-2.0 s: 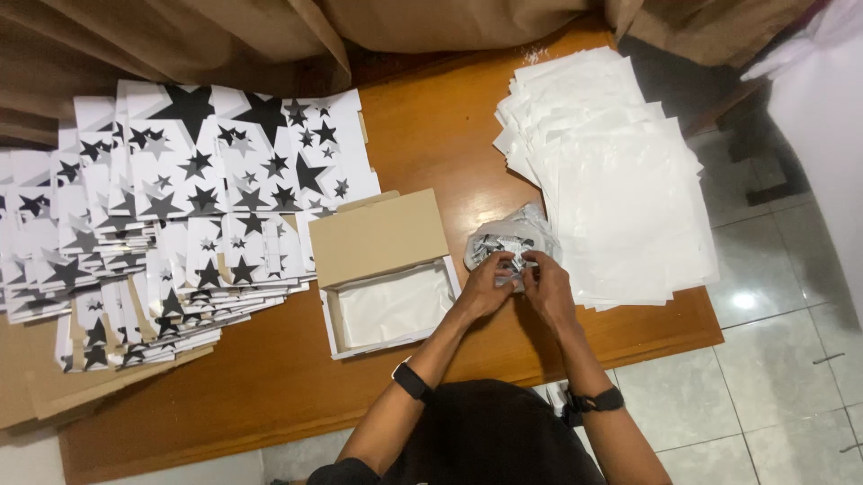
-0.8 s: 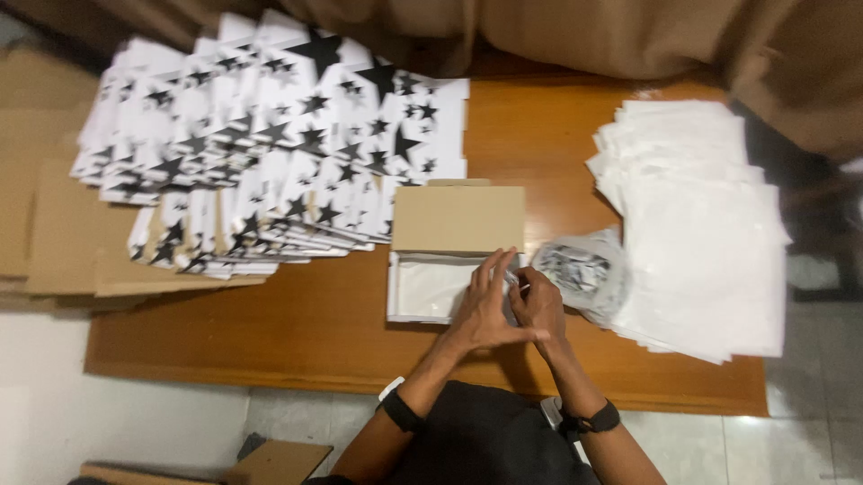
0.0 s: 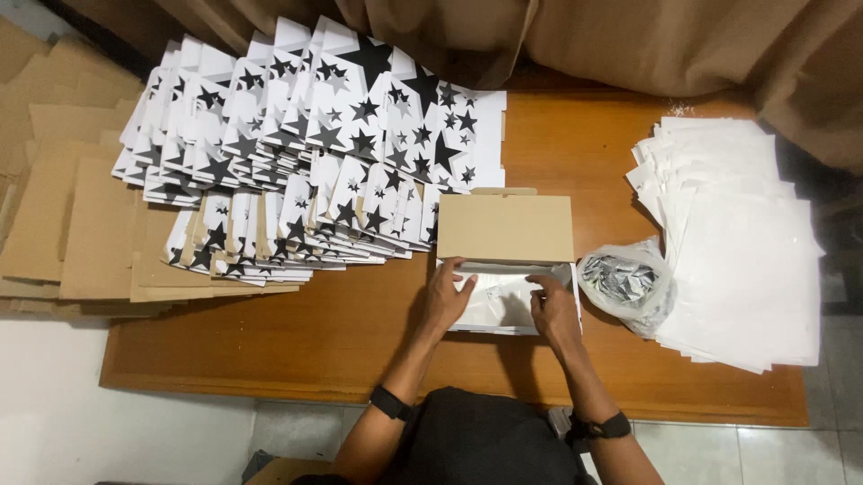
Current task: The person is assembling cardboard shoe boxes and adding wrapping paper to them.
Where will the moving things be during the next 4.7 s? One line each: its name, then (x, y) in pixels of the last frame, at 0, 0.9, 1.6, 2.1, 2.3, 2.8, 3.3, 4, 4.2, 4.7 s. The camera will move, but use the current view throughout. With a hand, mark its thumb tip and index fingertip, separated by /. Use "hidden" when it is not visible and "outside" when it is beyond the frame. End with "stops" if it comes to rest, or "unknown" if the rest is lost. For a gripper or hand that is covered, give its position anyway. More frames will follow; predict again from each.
star-patterned shoe box: (507, 273) (504, 288) (500, 291) (503, 288) (501, 288) (499, 287) (501, 288) stops
left hand: (475, 278)/(462, 258) (410, 236)/(429, 238) (448, 306)/(432, 286) (467, 325)/(454, 298) (479, 334)/(486, 317) (477, 332)/(489, 324) (473, 337)/(490, 325) (484, 339)/(489, 326) (494, 343)/(494, 326) (498, 343)/(497, 326)
right hand: (533, 293)/(529, 277) (610, 242)/(572, 250) (549, 316)/(566, 296) (517, 337)/(526, 299) (521, 334)/(526, 299) (521, 341)/(525, 303) (513, 340)/(516, 310) (516, 343)/(508, 323) (519, 341)/(506, 329) (516, 348)/(508, 334)

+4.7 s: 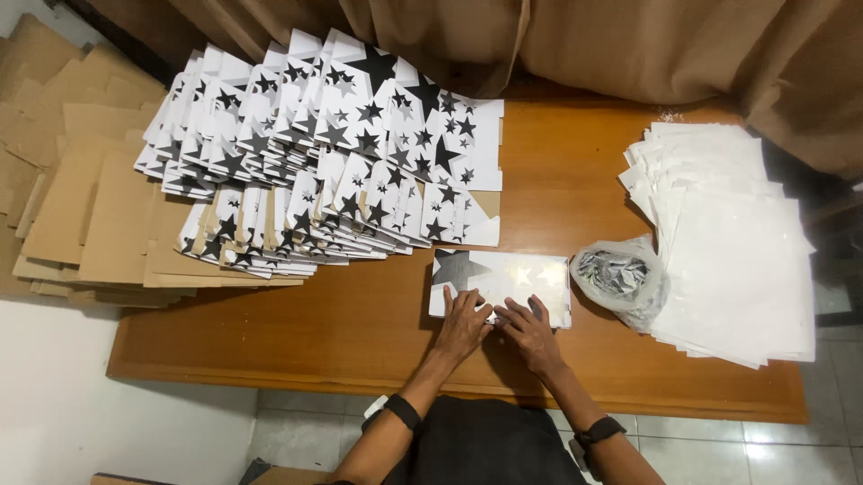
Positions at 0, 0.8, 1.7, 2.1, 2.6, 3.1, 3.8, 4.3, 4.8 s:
star-patterned shoe box: (499, 287) (492, 273) (492, 282) (437, 367) outside hidden hidden hidden hidden
left hand: (489, 329)/(488, 313) (462, 299)/(472, 292) (543, 339)/(478, 322) (492, 415)/(432, 425) outside unknown
right hand: (506, 332)/(498, 319) (529, 299)/(532, 281) (549, 311)/(535, 266) (509, 369)/(479, 325) outside outside unknown

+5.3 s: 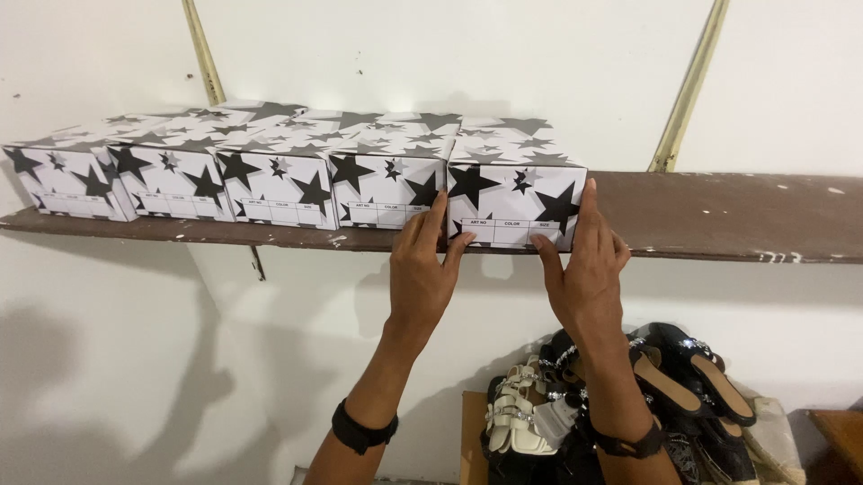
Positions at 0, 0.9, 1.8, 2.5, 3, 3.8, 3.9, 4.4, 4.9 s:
star-patterned shoe box: (515, 185) (540, 187) hidden hidden hidden hidden hidden hidden hidden
left hand: (471, 237)/(443, 192) (501, 280)/(498, 252) outside outside outside outside outside outside outside
right hand: (535, 240)/(595, 188) (544, 290)/(568, 244) outside outside outside outside outside outside outside

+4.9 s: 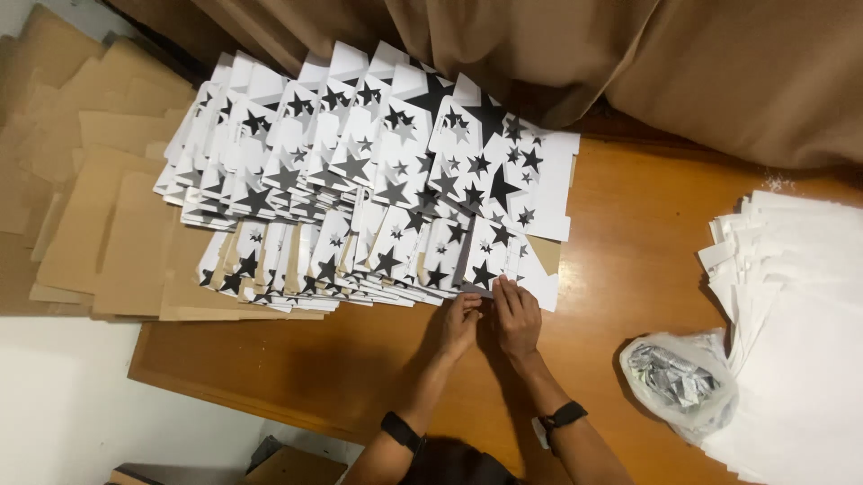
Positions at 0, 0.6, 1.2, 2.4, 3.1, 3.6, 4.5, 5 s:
star-patterned shoe box: (499, 195) (483, 302) (486, 431) (575, 463) (567, 413) (565, 398) (551, 394) (554, 392)
left hand: (477, 309)/(478, 297) (504, 435)/(489, 387) outside (518, 474)/(509, 447) (531, 404)/(523, 382) (538, 447)/(525, 395) (545, 476)/(544, 404) (535, 437)/(536, 392)
right hand: (497, 299)/(498, 280) (519, 446)/(521, 440) outside outside (566, 450)/(624, 402) (564, 447)/(608, 400) (557, 447)/(594, 404) (548, 448)/(583, 404)

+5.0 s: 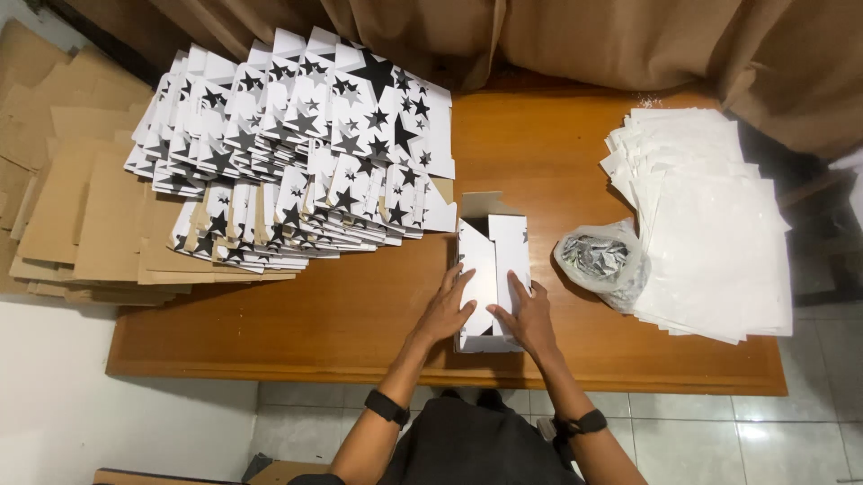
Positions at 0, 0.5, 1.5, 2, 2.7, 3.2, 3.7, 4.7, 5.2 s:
star-patterned shoe box: (492, 279) (476, 276) (494, 277) (489, 277) (492, 281) (491, 287) (490, 287) (507, 249) (501, 251)
left hand: (477, 304)/(473, 268) (437, 243)/(401, 218) (422, 272)/(419, 251) (441, 297)/(437, 269) (435, 296)/(449, 264) (428, 310)/(456, 283) (457, 312)/(454, 279) (460, 291)/(413, 252) (440, 299)/(423, 281)
right hand: (488, 309)/(512, 274) (496, 307)/(504, 265) (560, 275)/(565, 259) (531, 311)/(536, 270) (522, 318)/(523, 282) (518, 320)/(521, 287) (522, 318)/(523, 290) (564, 274)/(598, 252) (551, 298)/(570, 288)

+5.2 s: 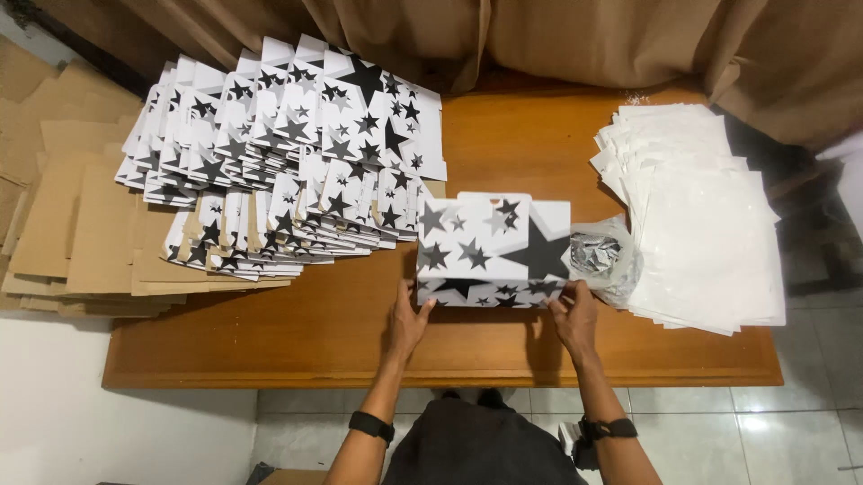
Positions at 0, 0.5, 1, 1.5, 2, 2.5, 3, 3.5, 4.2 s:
star-patterned shoe box: (494, 252) (484, 280) (484, 282) (485, 288) (490, 289) (490, 291) (488, 292) (487, 270) (484, 265)
left hand: (435, 301)/(417, 284) (395, 309)/(400, 302) (418, 265)/(420, 258) (470, 338)/(451, 308) (434, 262)/(422, 240) (430, 313)/(415, 299) (423, 297)/(416, 262) (439, 289)/(418, 258) (434, 315)/(422, 291)
right hand: (545, 298)/(563, 287) (547, 319)/(555, 309) (504, 331)/(505, 305) (515, 311)/(526, 277) (553, 305)/(537, 315) (570, 290)/(558, 281) (557, 302)/(558, 269) (544, 301)/(559, 263) (518, 316)/(548, 282)

